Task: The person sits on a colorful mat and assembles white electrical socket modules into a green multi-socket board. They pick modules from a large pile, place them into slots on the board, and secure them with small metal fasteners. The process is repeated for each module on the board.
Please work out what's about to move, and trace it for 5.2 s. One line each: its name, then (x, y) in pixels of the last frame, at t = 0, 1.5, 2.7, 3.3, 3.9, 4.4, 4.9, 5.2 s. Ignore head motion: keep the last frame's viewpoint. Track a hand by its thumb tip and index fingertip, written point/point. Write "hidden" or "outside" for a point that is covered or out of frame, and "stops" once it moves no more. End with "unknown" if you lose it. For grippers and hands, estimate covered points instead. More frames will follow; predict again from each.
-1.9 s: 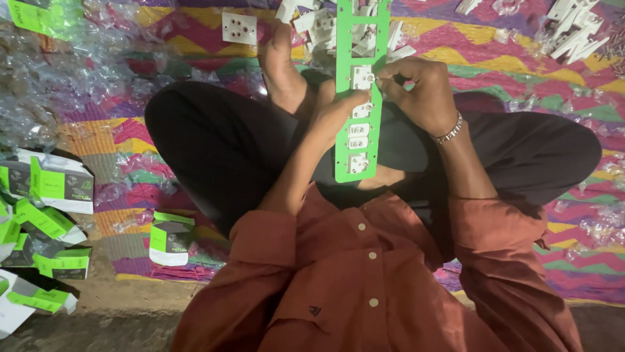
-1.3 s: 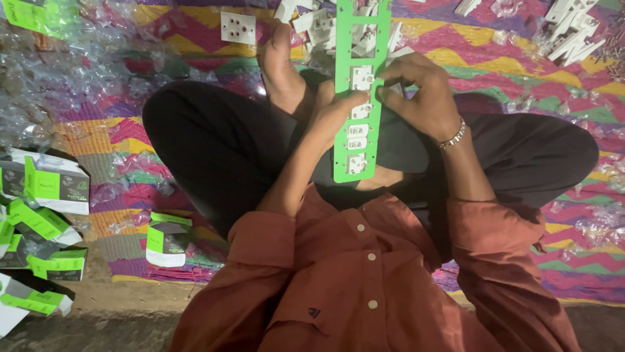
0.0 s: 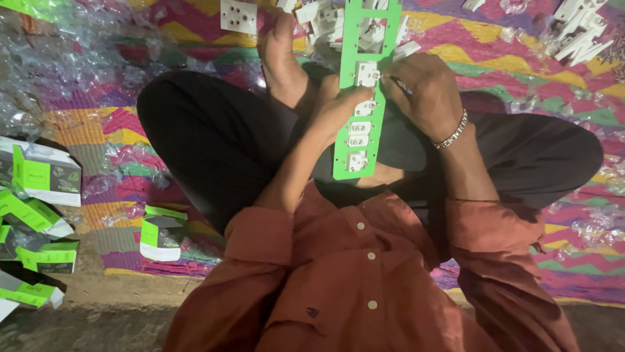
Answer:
green multi-socket board: (365, 80) (368, 84) (365, 85) (365, 86) (363, 84) (352, 86) stops
left hand: (371, 92)/(374, 84) (374, 92)/(378, 87) (371, 93)/(374, 86) (371, 94)/(374, 86) (367, 95)/(371, 83) (357, 87)/(362, 80) stops
right hand: (387, 84)/(390, 74) (385, 86)/(392, 76) (382, 87)/(389, 76) (384, 86)/(389, 76) (381, 79)/(389, 80) (370, 73)/(376, 71) (363, 77)/(372, 69) (366, 71)/(371, 71)

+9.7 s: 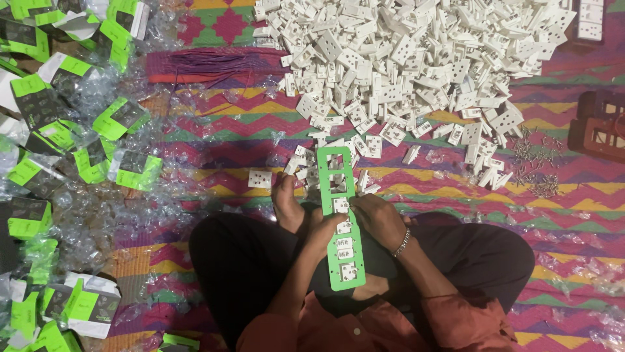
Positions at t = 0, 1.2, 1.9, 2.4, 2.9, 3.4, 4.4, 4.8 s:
green multi-socket board: (341, 216) (341, 217) (333, 219) (316, 211) (316, 213) (316, 211) (319, 213) (312, 215)
left hand: (345, 216)/(348, 213) (344, 216)/(347, 213) (336, 218)/(339, 211) (315, 214)/(316, 205) stops
right hand: (355, 211)/(352, 201) (352, 211)/(352, 201) (347, 212)/(347, 207) (330, 205)/(336, 204) (333, 207)/(331, 201) (330, 206)/(337, 206) (332, 207)/(338, 205) (347, 198)/(349, 196)

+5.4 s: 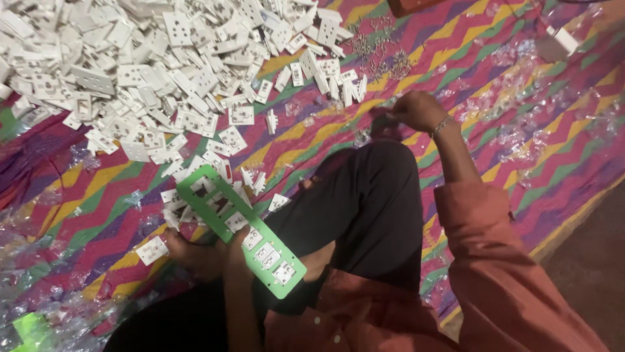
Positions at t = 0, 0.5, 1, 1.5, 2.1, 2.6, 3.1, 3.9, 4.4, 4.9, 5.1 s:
green multi-socket board: (242, 230) (238, 242) (237, 247) (236, 247) (236, 247) (235, 247) (231, 247) (229, 247) (234, 246) (240, 241) (245, 234)
left hand: (247, 227)/(244, 220) (244, 241)/(239, 233) (244, 246)/(239, 240) (243, 247)/(240, 240) (242, 246)/(239, 239) (243, 247)/(239, 239) (239, 249)/(234, 241) (237, 248)/(231, 237) (242, 247)/(237, 237) (247, 241)/(243, 234) (251, 235)/(248, 227)
right hand: (392, 117)/(390, 112) (382, 76)/(381, 72) (395, 64)/(394, 61) (415, 69)/(412, 64) (412, 66)/(409, 64) (414, 67)/(412, 61) (422, 67)/(422, 62) (404, 74)/(402, 78) unknown

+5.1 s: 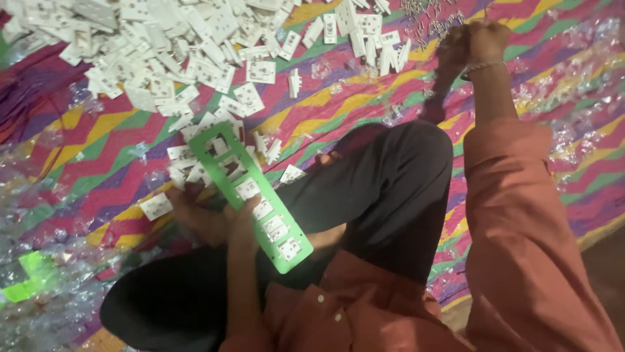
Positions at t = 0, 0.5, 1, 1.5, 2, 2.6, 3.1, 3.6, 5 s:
green multi-socket board: (252, 197) (269, 180) (276, 173) (276, 177) stops
left hand: (257, 198)/(255, 189) (273, 180)/(274, 171) (283, 175)/(286, 170) (283, 177)/(283, 169) stops
right hand: (470, 15)/(468, 17) (420, 6)/(419, 8) (285, 164)/(286, 160) (285, 164)/(281, 163) (283, 169)/(272, 164) (279, 169)/(274, 161) (279, 168)/(273, 159) (281, 167)/(275, 159) (280, 172)/(276, 164)

